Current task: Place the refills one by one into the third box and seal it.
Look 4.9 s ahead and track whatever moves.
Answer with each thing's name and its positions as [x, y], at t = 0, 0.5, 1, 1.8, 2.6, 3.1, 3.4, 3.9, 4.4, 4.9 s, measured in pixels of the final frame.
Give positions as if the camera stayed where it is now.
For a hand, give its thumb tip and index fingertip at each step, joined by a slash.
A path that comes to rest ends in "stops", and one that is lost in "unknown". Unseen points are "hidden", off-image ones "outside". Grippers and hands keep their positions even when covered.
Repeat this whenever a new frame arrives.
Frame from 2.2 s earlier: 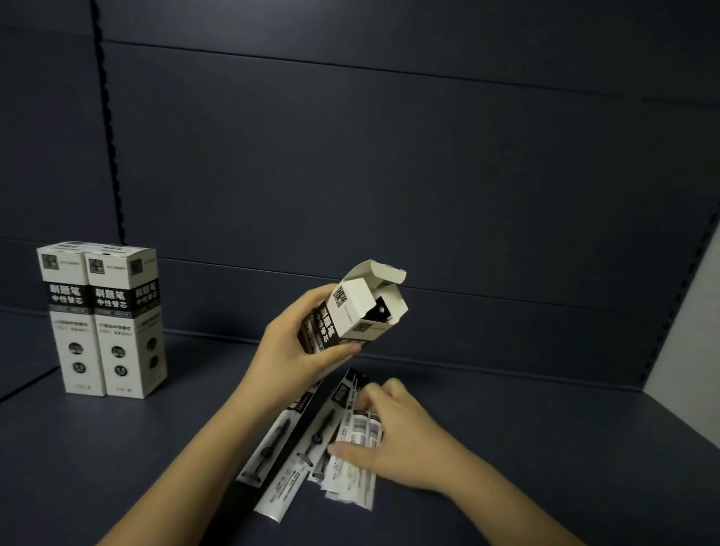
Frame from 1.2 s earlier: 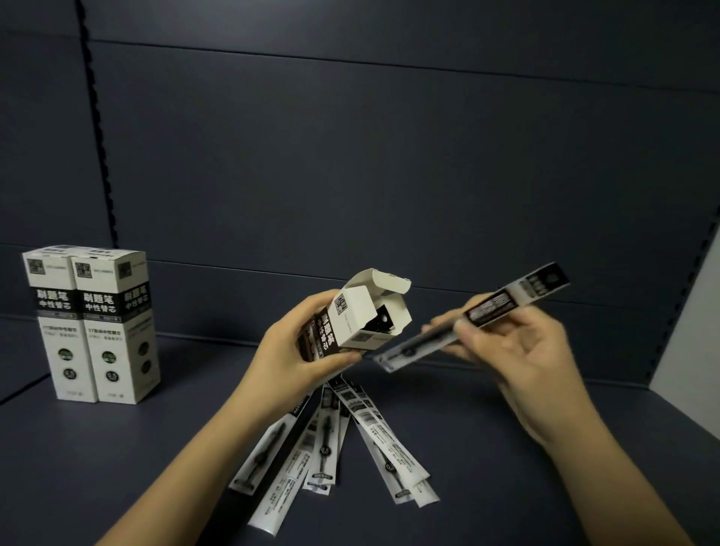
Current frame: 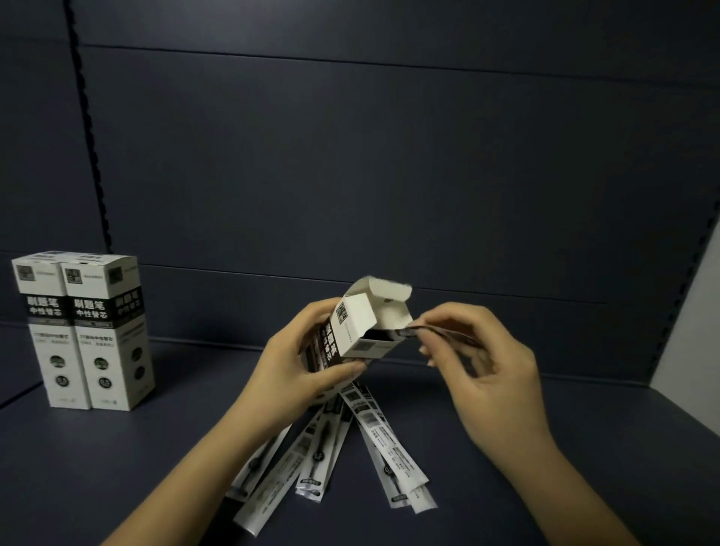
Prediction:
open white and black refill box: [352, 337] [362, 349] [359, 344] [347, 337] [339, 327] [342, 329] [349, 334] [353, 339] [355, 341] [358, 345]
packaged pen refill: [384, 437] [384, 437] [384, 437] [382, 434] [418, 389] [484, 308] [515, 298] [467, 328] [418, 334] hidden
left hand: [361, 368]/[354, 305] [371, 379]/[368, 313] [369, 376]/[367, 312] [355, 364]/[350, 303] [348, 359]/[342, 301] [350, 361]/[344, 302] [357, 365]/[352, 305] [359, 371]/[354, 306] [361, 373]/[359, 310] [364, 376]/[361, 312]
right hand: [423, 331]/[419, 317] [404, 344]/[375, 349] [418, 348]/[410, 334] [360, 433]/[375, 406] [399, 386]/[400, 393] [458, 320]/[435, 316] [483, 302]/[462, 296] [433, 330]/[431, 324] [434, 333]/[423, 316] [413, 351]/[392, 339]

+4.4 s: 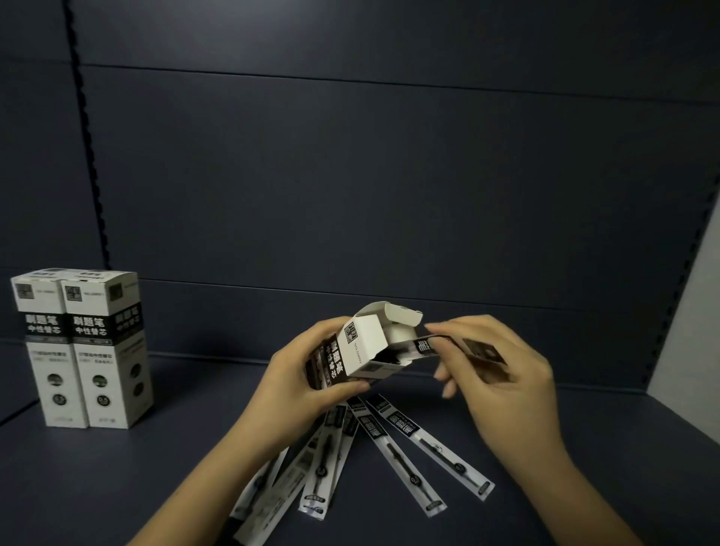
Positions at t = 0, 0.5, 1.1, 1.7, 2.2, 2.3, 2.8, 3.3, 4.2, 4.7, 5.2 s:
open white and black refill box: [357, 355] [359, 358] [364, 364] [341, 340] [342, 340] [343, 340] [341, 339] [347, 348] [356, 352] [361, 358] [358, 359]
packaged pen refill: [431, 447] [431, 447] [431, 447] [431, 447] [438, 453] [439, 453] [448, 361] [515, 312] [423, 349] [398, 359] hidden
left hand: [363, 386]/[360, 324] [366, 389]/[363, 326] [372, 395]/[370, 332] [352, 375]/[343, 311] [352, 374]/[343, 311] [352, 374]/[343, 310] [351, 374]/[343, 311] [358, 383]/[354, 319] [366, 388]/[361, 323] [372, 393]/[369, 327] [367, 388]/[364, 323]
right hand: [435, 346]/[424, 330] [415, 365]/[394, 352] [387, 387]/[367, 374] [400, 391]/[398, 374] [418, 444]/[422, 411] [421, 443]/[422, 419] [438, 374]/[425, 374] [526, 303]/[479, 330] [442, 331]/[415, 334] [403, 372]/[398, 359] [384, 400]/[366, 339]

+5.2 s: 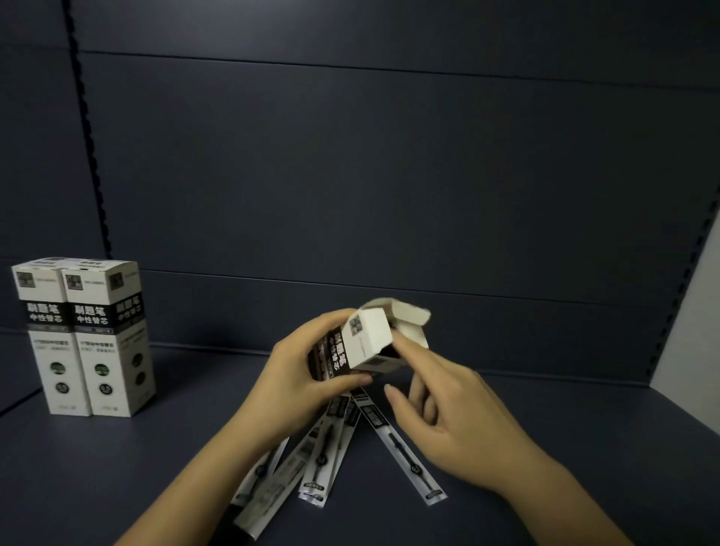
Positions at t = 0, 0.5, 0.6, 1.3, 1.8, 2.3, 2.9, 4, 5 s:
open white and black refill box: [359, 349] [334, 323] [336, 323] [333, 322] [352, 339] [358, 344] [361, 346] [319, 315] [300, 314]
packaged pen refill: [399, 446] [399, 446] [398, 445] [410, 407] [493, 302] [463, 321] [429, 331] hidden hidden
packaged pen refill: [324, 448] [324, 448] [324, 448] [324, 448] [324, 448] [324, 448] [324, 448] [324, 448] [361, 364]
left hand: [368, 378]/[365, 314] [348, 357]/[335, 292] [349, 358]/[335, 292] [342, 359]/[332, 296] [360, 376]/[355, 312] [366, 381]/[362, 315] [369, 384]/[364, 317] [333, 344]/[316, 283] [309, 347]/[303, 284]
right hand: [385, 390]/[366, 328] [385, 405]/[393, 385] [377, 429]/[388, 399] [407, 414]/[405, 414] [481, 309]/[463, 299] [430, 331]/[434, 330] [425, 337]/[438, 326] [385, 361]/[389, 358] [352, 379]/[348, 376]

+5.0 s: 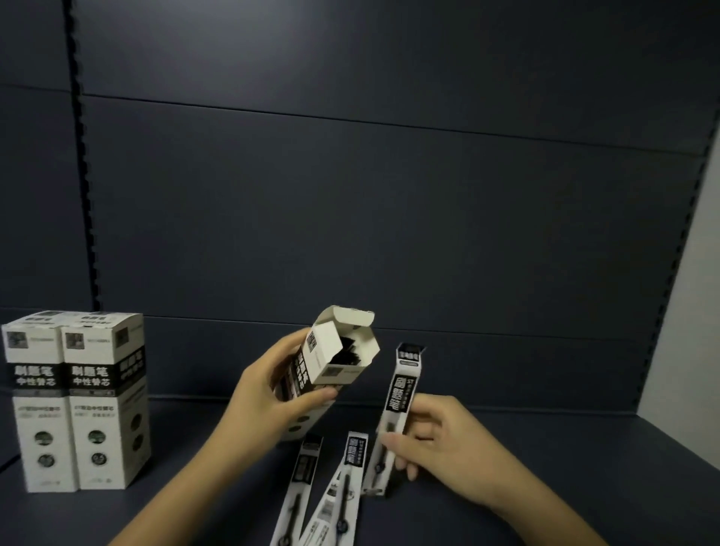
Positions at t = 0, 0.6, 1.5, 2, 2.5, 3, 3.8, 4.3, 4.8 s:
open white and black refill box: [323, 366] [335, 375] [332, 376] [333, 379] [314, 367] [307, 366] [312, 371] [320, 379] [331, 387]
packaged pen refill: [394, 420] [461, 315] [378, 364] hidden hidden hidden hidden hidden hidden
packaged pen refill: [348, 498] [348, 498] [348, 498] [348, 498] [348, 498] [362, 495] [402, 377] [439, 352] [415, 375]
left hand: [333, 401]/[325, 334] [345, 411]/[340, 343] [342, 412]/[338, 345] [342, 414]/[339, 348] [326, 402]/[318, 334] [320, 400]/[312, 333] [323, 408]/[315, 339] [330, 417]/[326, 348] [335, 428]/[335, 357]
right hand: [379, 433]/[375, 430] [444, 323]/[443, 314] [386, 371]/[376, 362] [346, 415]/[331, 384] [355, 409]/[379, 425] [334, 490]/[364, 460] [411, 367]/[381, 384] [436, 355]/[417, 338] [398, 372]/[389, 373]

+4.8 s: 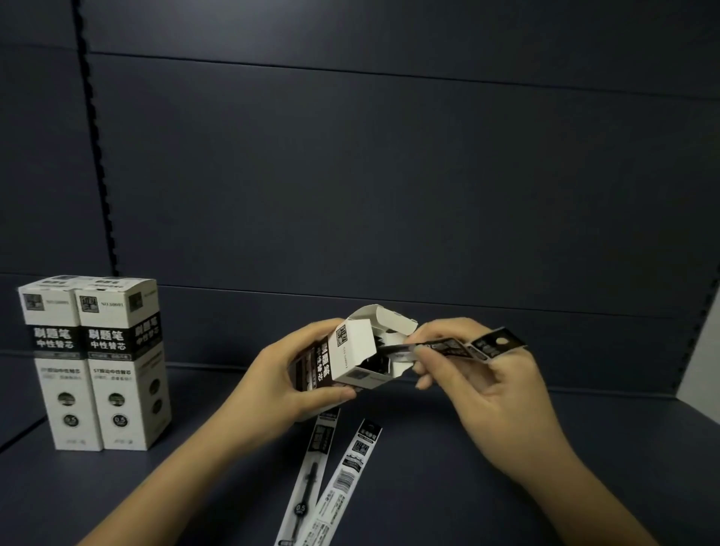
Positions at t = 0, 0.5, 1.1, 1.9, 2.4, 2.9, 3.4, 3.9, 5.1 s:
open white and black refill box: [348, 357] [350, 359] [351, 363] [326, 338] [316, 328] [317, 335] [324, 343] [341, 356] [351, 362]
packaged pen refill: [436, 348] [413, 343] hidden hidden hidden hidden hidden hidden hidden
packaged pen refill: [342, 485] [342, 485] [342, 485] [342, 485] [338, 490] [392, 481] [453, 339] [480, 312] hidden
left hand: [351, 399]/[352, 327] [353, 400]/[352, 329] [357, 401]/[356, 328] [335, 376]/[329, 305] [333, 364]/[313, 292] [326, 369]/[318, 298] [333, 378]/[326, 303] [347, 400]/[347, 321] [357, 408]/[358, 329]
right hand: [420, 341]/[410, 343] [415, 346]/[413, 336] [394, 374]/[360, 366] [407, 353]/[412, 357] [310, 478]/[366, 429] [369, 468]/[384, 440] [438, 356]/[435, 340] [477, 313]/[460, 317] [386, 366]/[365, 370]

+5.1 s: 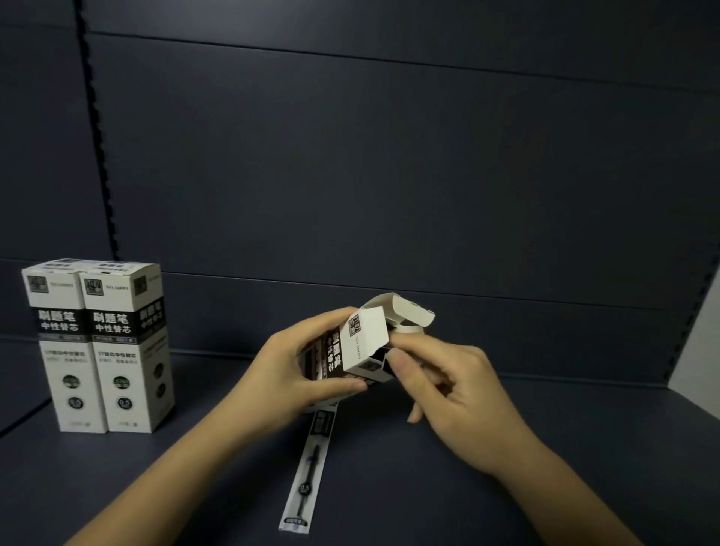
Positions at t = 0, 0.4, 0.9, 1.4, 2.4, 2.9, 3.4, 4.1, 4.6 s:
open white and black refill box: [354, 347] [349, 343] [315, 317] [318, 322] [330, 333] [337, 338] [341, 341] [353, 349] [356, 348]
packaged pen refill: [309, 465] [309, 465] [308, 463] [353, 467] [477, 308] [480, 312] [427, 330] [396, 335] hidden
left hand: [361, 392]/[362, 315] [355, 383]/[354, 310] [324, 352]/[314, 277] [327, 356]/[320, 281] [337, 370]/[336, 296] [351, 384]/[343, 305] [346, 382]/[344, 306] [358, 391]/[359, 314] [362, 391]/[368, 313]
right hand: [392, 348]/[370, 354] [374, 360]/[353, 336] [302, 437]/[321, 416] [335, 461]/[329, 441] [480, 297]/[436, 312] [469, 303]/[448, 298] [448, 317]/[424, 329] [395, 345]/[393, 339] [392, 350]/[385, 359]

